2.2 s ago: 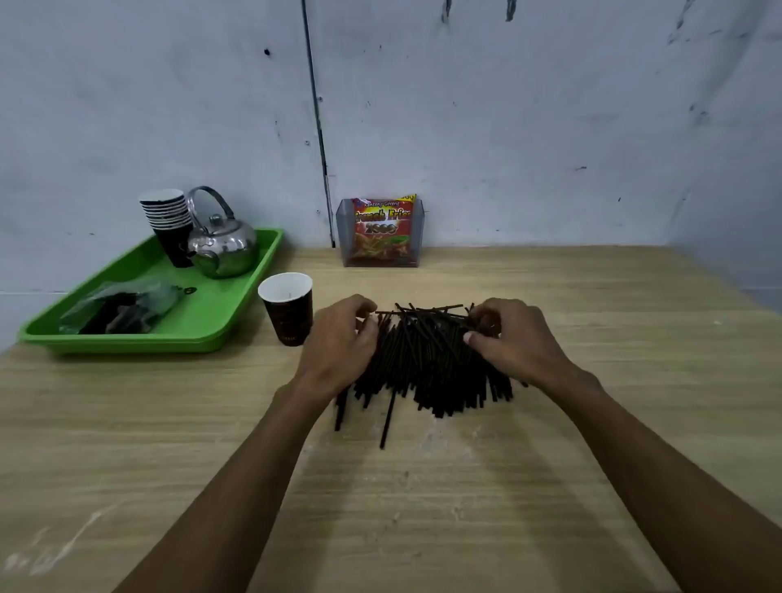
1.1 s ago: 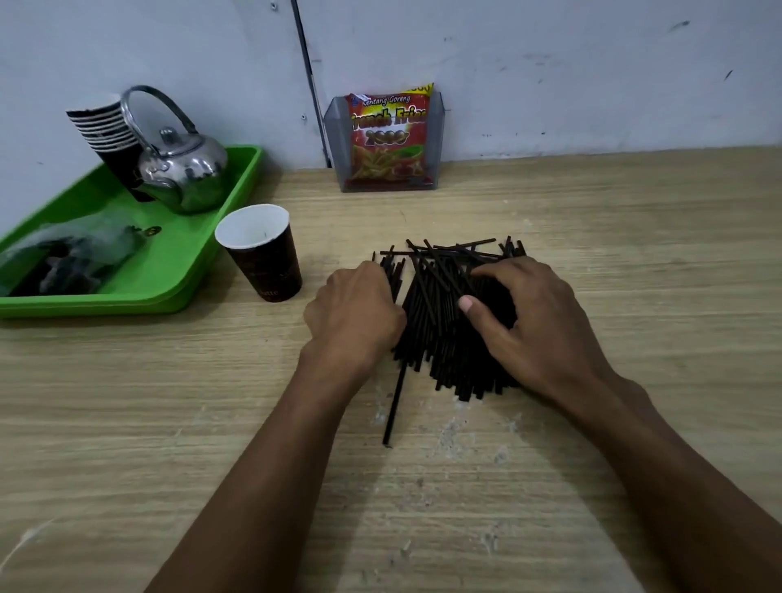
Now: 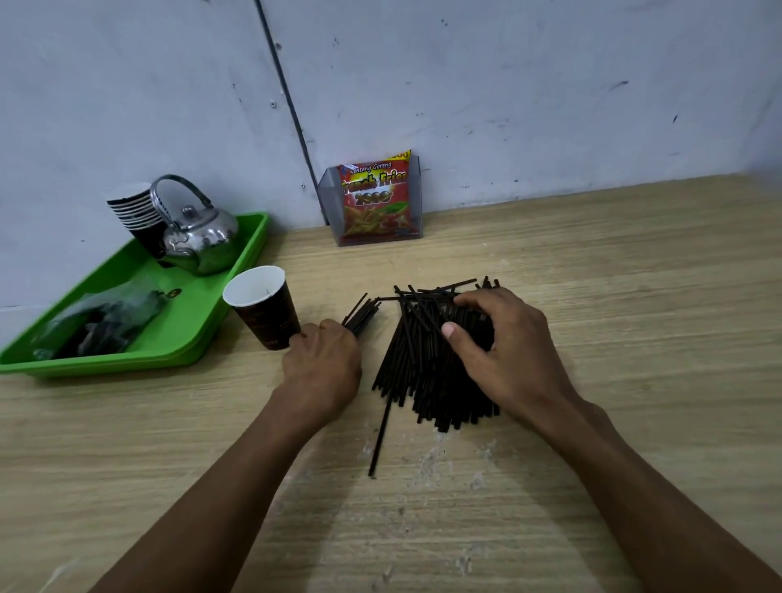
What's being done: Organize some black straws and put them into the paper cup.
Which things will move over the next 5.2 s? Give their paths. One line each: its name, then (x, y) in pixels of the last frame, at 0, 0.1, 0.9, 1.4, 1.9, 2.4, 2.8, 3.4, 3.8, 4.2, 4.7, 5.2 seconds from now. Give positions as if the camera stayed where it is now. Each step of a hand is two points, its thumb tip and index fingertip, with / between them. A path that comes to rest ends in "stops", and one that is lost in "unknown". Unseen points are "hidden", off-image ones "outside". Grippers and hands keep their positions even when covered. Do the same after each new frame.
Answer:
first bundle of black straws: (340, 339) (337, 340) (336, 301) (304, 253) (319, 260) (350, 274) (357, 317) (320, 304) (332, 312) (325, 304) (245, 257) (209, 266)
left hand: (333, 348)/(324, 331) (331, 347)/(323, 334) (346, 302)/(345, 302) (318, 243)/(316, 254) (339, 237)/(330, 272) (372, 256)/(353, 264) (359, 295)/(371, 293) (329, 259)/(336, 298) (355, 281)/(362, 309) (355, 301)/(370, 294) (260, 212)/(289, 257) (215, 230)/(237, 259)
right hand: (447, 322)/(455, 295) (447, 322)/(455, 295) (450, 323)/(456, 295) (453, 320)/(458, 296) (451, 311)/(448, 290) (237, 81)/(273, 166) (231, 249)/(274, 286) (411, 222)/(386, 239) (396, 251)/(369, 262) (292, 316)/(297, 254) (339, 258)/(340, 233) (255, 339)/(282, 270)

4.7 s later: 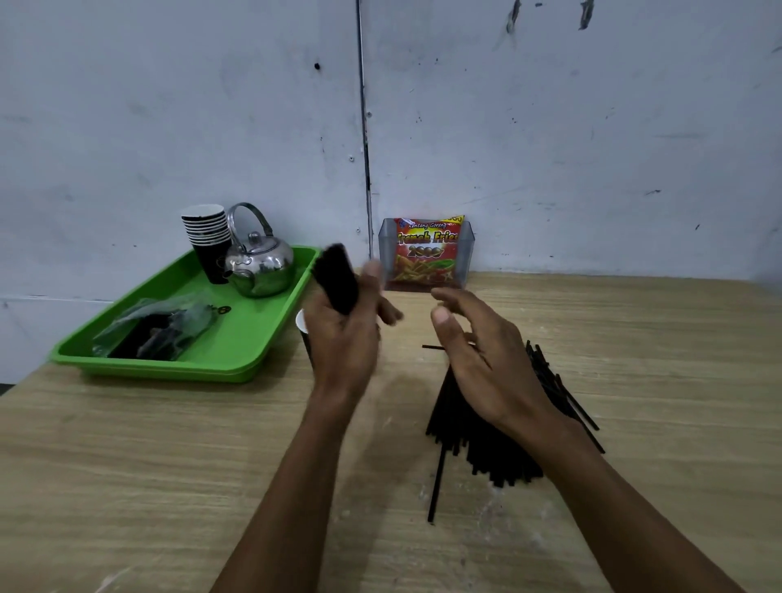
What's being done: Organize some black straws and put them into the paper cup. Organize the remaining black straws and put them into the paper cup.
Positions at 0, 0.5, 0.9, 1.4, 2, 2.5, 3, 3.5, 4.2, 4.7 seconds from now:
first bundle of black straws: (342, 293) (289, 294) (313, 308) (323, 309) stops
second bundle of black straws: hidden hidden hidden hidden hidden hidden hidden (520, 400) (502, 401) (517, 399)
left hand: (372, 259)/(388, 301) (305, 263)/(322, 292) (344, 301)/(339, 308) (353, 337)/(343, 308) (309, 268)/(287, 253) (442, 340)/(447, 340) (473, 349)/(451, 352) (460, 359)/(469, 366) (413, 356)/(425, 357) (414, 359)/(425, 359)
right hand: (435, 309)/(429, 286) (322, 368)/(351, 307) (316, 368)/(334, 309) (337, 378)/(352, 297) (362, 362)/(370, 268) (547, 374)/(544, 352) (543, 375)/(546, 371) (542, 374)/(543, 371) (457, 382)/(497, 355) (496, 379)/(497, 349)

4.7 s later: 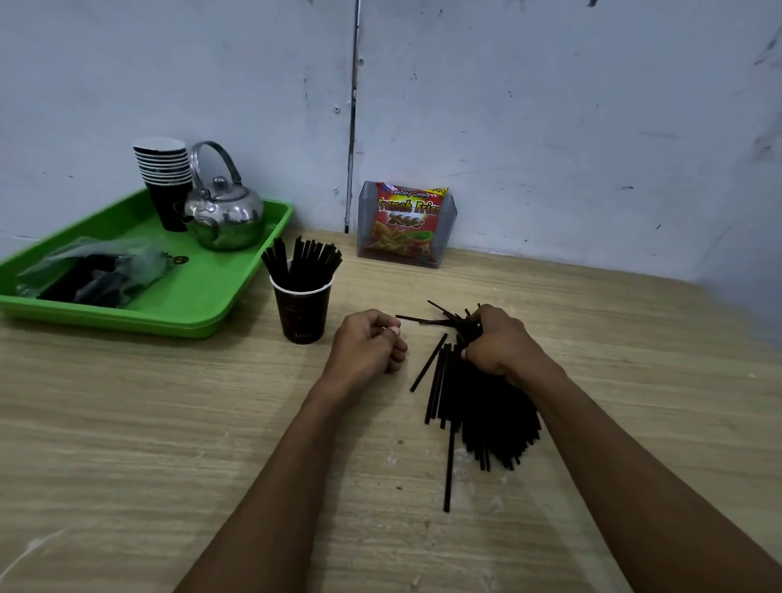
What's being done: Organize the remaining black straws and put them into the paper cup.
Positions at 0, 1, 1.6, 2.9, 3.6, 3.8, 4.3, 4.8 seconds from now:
second bundle of black straws: (485, 373) (525, 324) (538, 287) (513, 285) (486, 297) (436, 293) (379, 314) (379, 344)
left hand: (390, 328)/(401, 328) (388, 326)/(402, 328) (516, 361)/(503, 314) (442, 277)/(481, 286) (506, 251)/(488, 253) (478, 292)/(460, 272) (404, 316)/(402, 281) (409, 282)/(415, 262)
right hand: (468, 353)/(471, 324) (498, 320)/(503, 295) (525, 276)/(537, 238) (499, 261)/(525, 243) (457, 284)/(448, 273) (413, 309)/(410, 269) (353, 340)/(351, 310) (347, 335)/(341, 336)

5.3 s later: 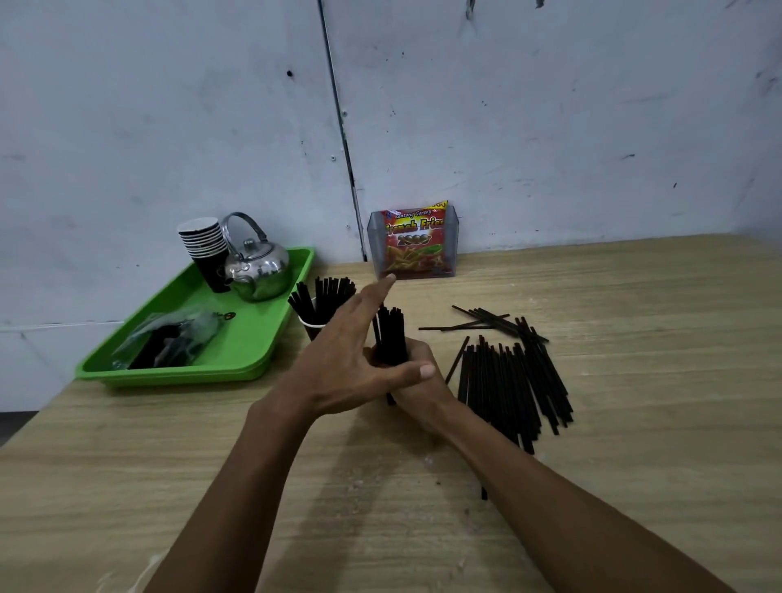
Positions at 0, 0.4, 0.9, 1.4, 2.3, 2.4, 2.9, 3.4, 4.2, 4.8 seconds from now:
second bundle of black straws: (391, 348) (397, 349) (400, 351) (395, 354) (338, 322) (292, 288) (309, 283) (321, 294) hidden hidden
left hand: (431, 367)/(397, 276) (421, 351)/(376, 274) (435, 367)/(390, 281) (430, 376)/(397, 293) (327, 257)/(325, 282) (283, 234)/(284, 258) (317, 245)/(318, 275) (352, 269)/(316, 247) (279, 223)/(303, 220) (375, 257)/(356, 237)
right hand: (368, 358)/(375, 369) (374, 349)/(371, 365) (376, 361)/(384, 376) (369, 361)/(376, 380) (342, 384)/(350, 376) (345, 396)/(352, 375) (318, 359)/(349, 297) (326, 355)/(343, 313) (363, 362)/(376, 295) (445, 339)/(456, 288)

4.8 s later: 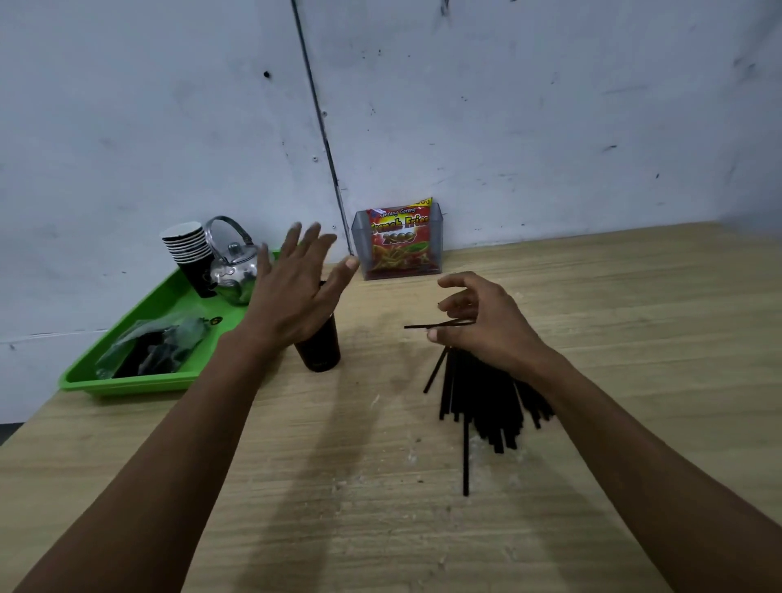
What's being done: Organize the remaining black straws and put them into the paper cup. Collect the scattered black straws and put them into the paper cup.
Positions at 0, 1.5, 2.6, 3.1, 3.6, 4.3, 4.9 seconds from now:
third bundle of black straws: (486, 394) (498, 386) (467, 376) (422, 323) (398, 302) (411, 320) (403, 322)
left hand: (353, 257)/(336, 237) (524, 369)/(480, 353) (471, 359)/(469, 357) (421, 303)/(421, 298) (409, 271)/(401, 300) (436, 309)/(439, 329) (431, 308)/(440, 306)
right hand: (426, 336)/(437, 285) (553, 361)/(534, 352) (532, 366)/(528, 351) (531, 365)/(528, 350) (529, 367)/(525, 353) (454, 310)/(451, 286) (387, 308)/(389, 255)

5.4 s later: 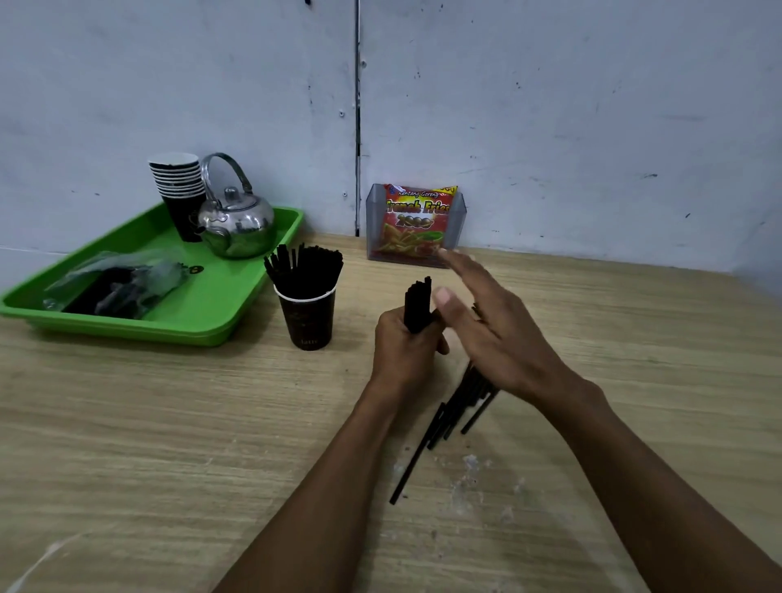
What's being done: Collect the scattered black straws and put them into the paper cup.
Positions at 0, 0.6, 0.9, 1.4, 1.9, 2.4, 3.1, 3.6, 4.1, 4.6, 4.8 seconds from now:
third bundle of black straws: (415, 323) (412, 326) (412, 325) (287, 220) (244, 209) (259, 225) (253, 223) (262, 219) (291, 236) (296, 236) (293, 249)
left hand: (446, 304)/(444, 336) (442, 323)/(439, 339) (436, 321)/(440, 336) (328, 176)/(348, 226) (260, 161)/(274, 201) (283, 186)/(300, 225) (262, 176)/(263, 228) (284, 179)/(283, 225) (337, 229)/(318, 252) (332, 251)/(333, 236) (325, 254)/(337, 234)
right hand: (437, 288)/(437, 248) (439, 268)/(404, 267) (431, 279)/(408, 263) (425, 299)/(425, 287) (291, 342)/(337, 266) (285, 331)/(319, 281) (287, 327)/(318, 285) (288, 327)/(319, 285) (291, 337)/(322, 284) (284, 155)/(288, 143) (257, 198)/(266, 220)

